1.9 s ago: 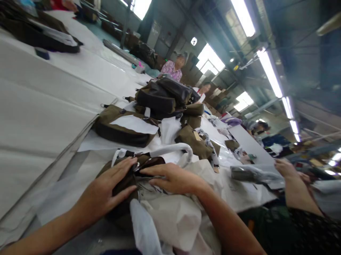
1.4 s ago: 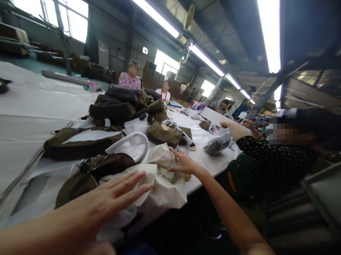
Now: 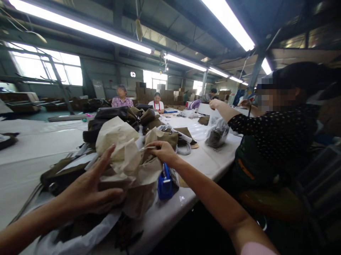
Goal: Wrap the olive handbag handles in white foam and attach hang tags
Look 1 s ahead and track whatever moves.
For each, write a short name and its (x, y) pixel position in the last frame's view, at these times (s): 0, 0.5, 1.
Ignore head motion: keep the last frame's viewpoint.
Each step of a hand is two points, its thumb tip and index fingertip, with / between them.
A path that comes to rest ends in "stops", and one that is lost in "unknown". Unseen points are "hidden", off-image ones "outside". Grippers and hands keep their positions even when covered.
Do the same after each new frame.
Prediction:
crumpled beige stuffing paper: (131, 163) (110, 155) (118, 161)
left hand: (123, 181)/(115, 147) (99, 168)/(94, 145) (102, 186)/(116, 164)
right hand: (145, 152)/(143, 150) (127, 162)/(130, 144) (127, 154)/(127, 149)

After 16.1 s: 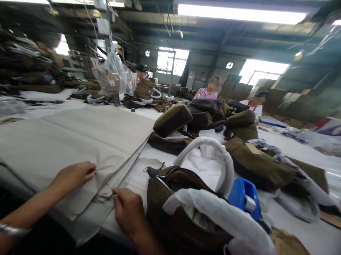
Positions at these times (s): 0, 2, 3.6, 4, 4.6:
large beige paper sheet: (75, 149) (64, 182) (98, 164) (95, 164) (109, 167)
left hand: (93, 173)/(92, 175) (119, 172)/(132, 164) (125, 176)/(131, 166) (118, 178)/(118, 167) (76, 166)/(70, 155)
right hand: (113, 201)/(108, 191) (119, 188)/(115, 189) unknown

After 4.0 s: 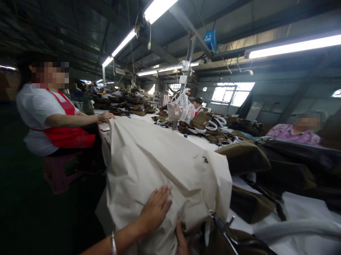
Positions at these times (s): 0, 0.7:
large beige paper sheet: (160, 177) (168, 186)
left hand: (173, 202)/(173, 189) (149, 173)/(147, 162)
right hand: (170, 226)/(175, 216) (180, 216)/(178, 214)

